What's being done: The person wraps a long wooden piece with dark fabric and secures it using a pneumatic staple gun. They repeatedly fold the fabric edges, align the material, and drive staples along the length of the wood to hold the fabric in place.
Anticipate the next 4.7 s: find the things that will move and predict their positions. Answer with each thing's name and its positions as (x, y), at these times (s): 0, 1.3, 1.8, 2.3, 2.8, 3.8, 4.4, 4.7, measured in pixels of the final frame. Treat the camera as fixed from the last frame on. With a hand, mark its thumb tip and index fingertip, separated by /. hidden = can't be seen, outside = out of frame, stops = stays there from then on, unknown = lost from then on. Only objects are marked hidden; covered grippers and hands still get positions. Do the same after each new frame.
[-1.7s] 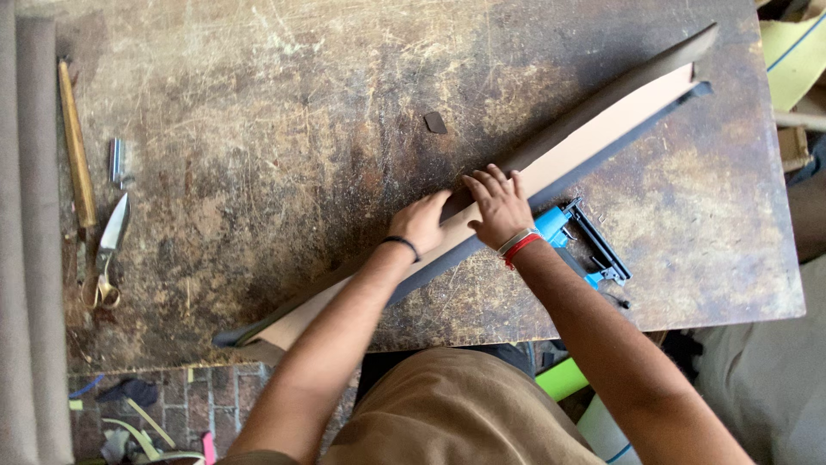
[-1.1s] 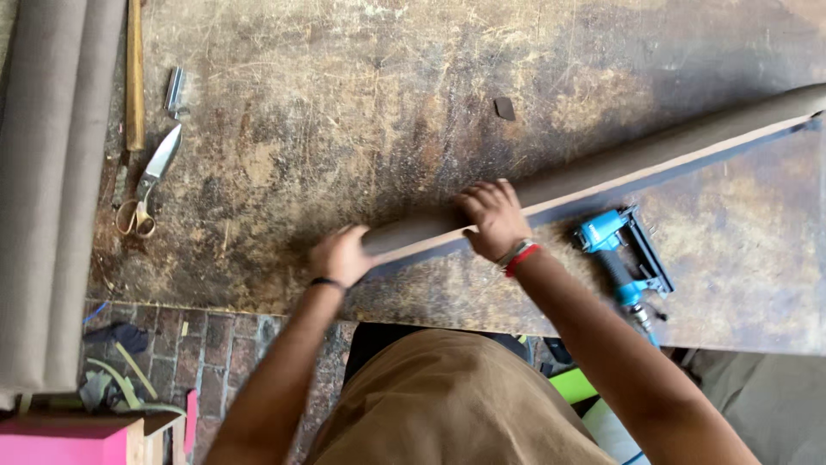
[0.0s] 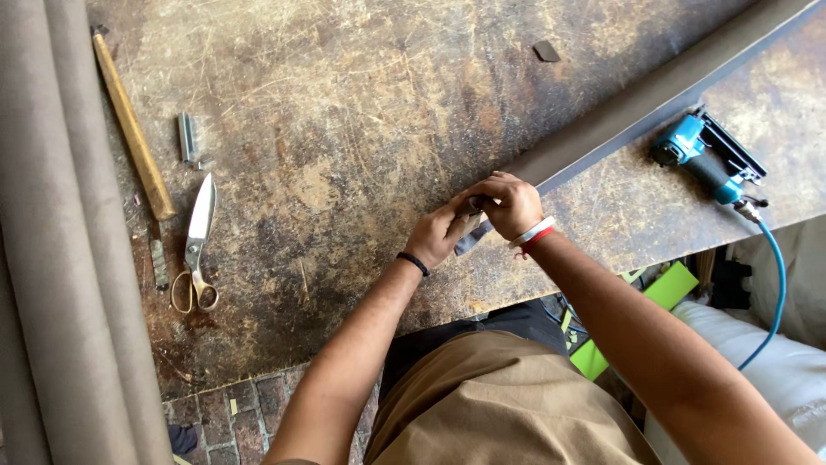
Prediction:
long wooden board wrapped in dark fabric: (658, 101) (631, 120) (643, 106) (667, 92) (666, 92) (648, 99) (627, 115) (629, 117)
blue pneumatic staple gun: (710, 158) (710, 158) (710, 158) (710, 158) (702, 157) (529, 237) (516, 241) (590, 215)
left hand: (471, 215)/(470, 189) (458, 238)/(465, 223) (464, 241)/(462, 221) (477, 234)/(466, 196) (476, 225)/(461, 179) (480, 220)/(473, 183) (474, 219)/(478, 174) (482, 226)/(475, 182)
right hand: (475, 198)/(468, 191) (468, 243)/(465, 258) (475, 249)/(466, 257) (490, 235)/(482, 234) (628, 179)/(682, 139) (518, 256)/(524, 253) (507, 262)/(521, 259) (565, 240)/(580, 234)

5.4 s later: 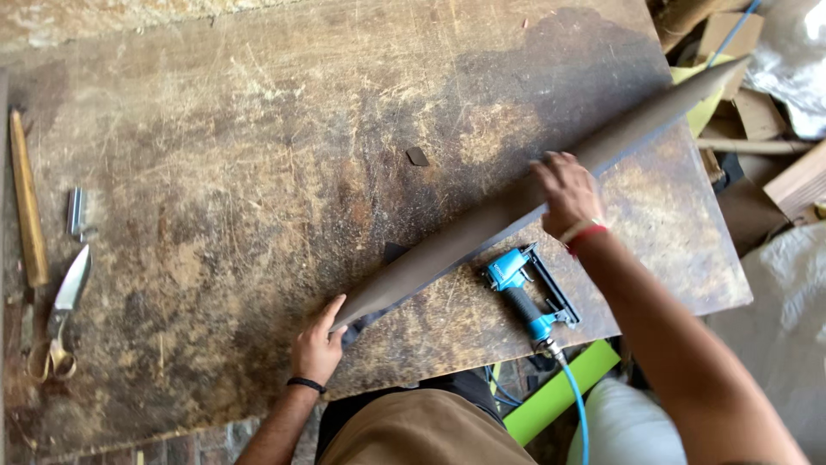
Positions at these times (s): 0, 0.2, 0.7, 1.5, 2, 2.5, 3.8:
long wooden board wrapped in dark fabric: (529, 196) (535, 194) (508, 180) (498, 204) (330, 280) (299, 295) (389, 285)
left hand: (346, 327)/(341, 293) (344, 332)/(337, 301) (317, 287)/(308, 274) (378, 319)/(373, 294) (194, 309)/(191, 316) (365, 267)/(354, 229) (497, 209)/(496, 218)
right hand: (557, 207)/(533, 162) (523, 212)/(502, 178) (452, 182)/(471, 161) (581, 93)/(567, 107) (384, 266)/(389, 275) (453, 258)/(452, 259) (482, 225)/(507, 217)

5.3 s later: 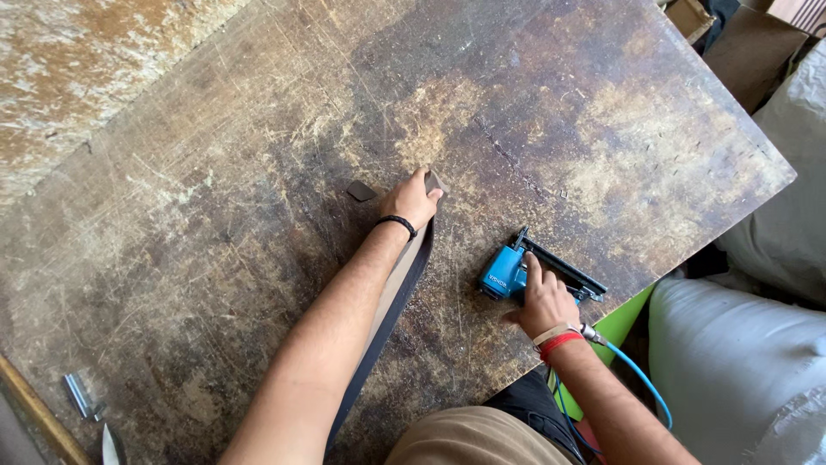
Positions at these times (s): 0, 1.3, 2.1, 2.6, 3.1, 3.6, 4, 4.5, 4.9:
long wooden board wrapped in dark fabric: (368, 349) (371, 331) (371, 274) (384, 227) (389, 209) (371, 223) stops
blue pneumatic staple gun: (536, 279) (516, 251) (513, 265) stops
left hand: (440, 192)/(429, 173) (402, 285)/(377, 251) (360, 315)/(345, 282) (289, 435)/(262, 424) (317, 396)/(293, 360) (305, 363)/(291, 337) (317, 353)/(314, 343) (311, 359)/(303, 356) (311, 363)/(297, 344)
right hand: (505, 308)/(532, 254) (496, 273)/(502, 228) (391, 336)/(381, 316) (367, 369)/(349, 349) (319, 362)/(295, 351) (286, 351)/(292, 350) (301, 351)/(300, 349) (306, 336)/(326, 356) (308, 341)/(322, 342)

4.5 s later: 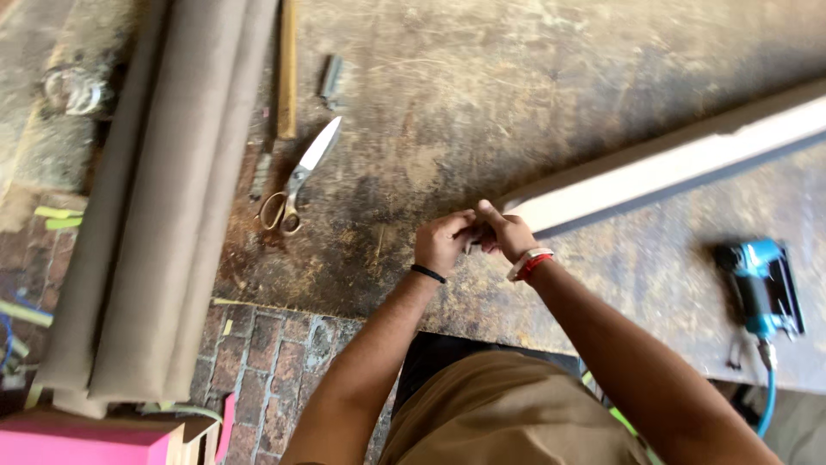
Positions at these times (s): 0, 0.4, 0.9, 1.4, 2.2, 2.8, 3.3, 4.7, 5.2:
long wooden board wrapped in dark fabric: (671, 165) (651, 169) (655, 169) (675, 163) (680, 161) (661, 164) (654, 160) (586, 186) (565, 185)
left hand: (472, 225)/(471, 217) (465, 228)/(467, 205) (471, 218)/(468, 214) (475, 226)/(473, 205) (461, 222)/(466, 213) (467, 219)/(467, 206) (459, 218)/(471, 213) (500, 218)/(492, 199) (491, 206)/(477, 188)
right hand: (485, 205)/(480, 234) (472, 212)/(472, 224) (467, 226)/(460, 234) (561, 244)/(560, 230) (471, 208)/(467, 206) (493, 205)/(480, 242) (467, 221)/(462, 235) unknown

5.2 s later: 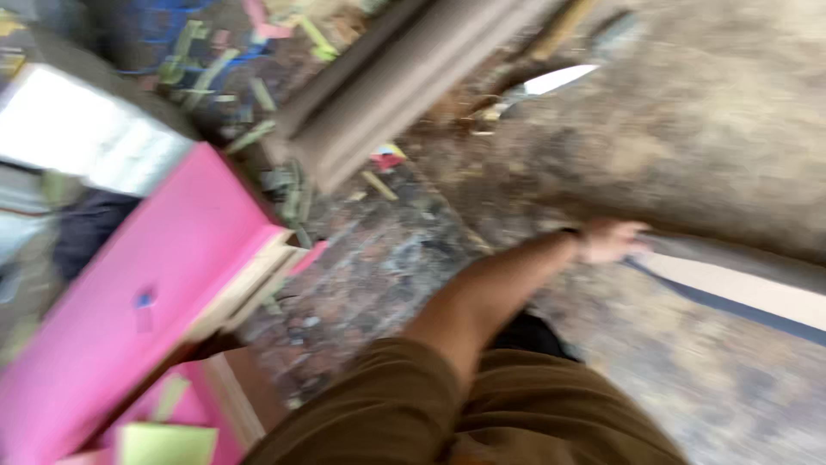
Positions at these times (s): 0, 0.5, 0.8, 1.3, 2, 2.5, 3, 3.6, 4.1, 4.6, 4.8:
long wooden board wrapped in dark fabric: (768, 287) outside outside outside outside outside outside (811, 296) (676, 226) (646, 227) (625, 275)
blue pneumatic staple gun: outside outside outside (715, 319) (682, 247) (654, 252) (660, 258) (773, 355) outside outside outside
left hand: (661, 249)/(657, 226) (634, 239)/(640, 223) (631, 238)/(637, 224) (636, 255)/(637, 239) (629, 272)/(632, 255) (619, 268)/(637, 253) (619, 267)/(632, 254) (527, 215)/(530, 211) (611, 258)/(617, 240) (726, 302)/(727, 291) (672, 347)/(671, 338)

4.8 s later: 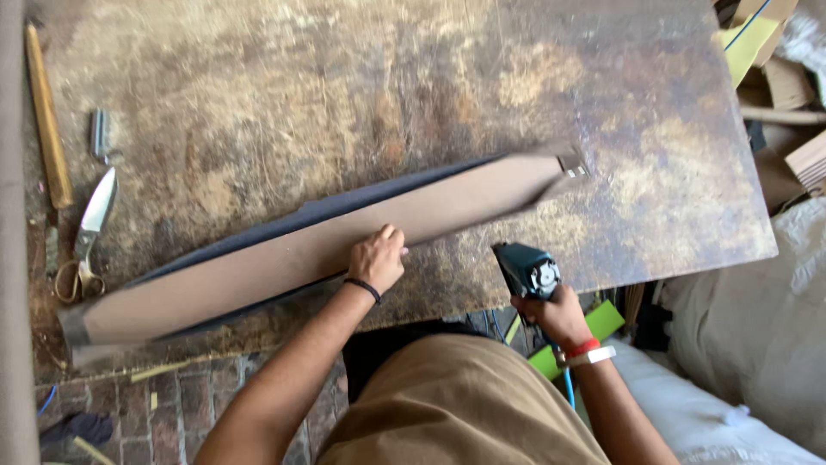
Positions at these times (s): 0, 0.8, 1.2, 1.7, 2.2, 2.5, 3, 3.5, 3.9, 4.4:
long wooden board wrapped in dark fabric: (336, 243) (348, 248) (352, 247) (350, 245) (359, 238) (373, 234) (384, 228) (382, 231) (377, 230) (373, 234)
blue pneumatic staple gun: (527, 274) (493, 268) (495, 253) (500, 249) (466, 239) (382, 249) (389, 272) (355, 279) (351, 277) (445, 292)
left hand: (404, 246)/(398, 242) (427, 242)/(426, 236) (436, 240)/(429, 236) (443, 240)/(432, 236) (282, 297)/(274, 286) (283, 304)/(280, 300) (291, 265)/(286, 262) (305, 270)/(289, 265) (302, 271)/(285, 265) (294, 263)/(298, 261)
right hand: (516, 301)/(526, 308) (488, 295)/(497, 297) (490, 282)/(500, 284) (508, 275)/(518, 274) (465, 265)/(463, 256) (392, 267)/(410, 262) (380, 303)/(394, 291) (359, 308)/(377, 305) (353, 305)/(375, 301) (429, 317)/(449, 297)

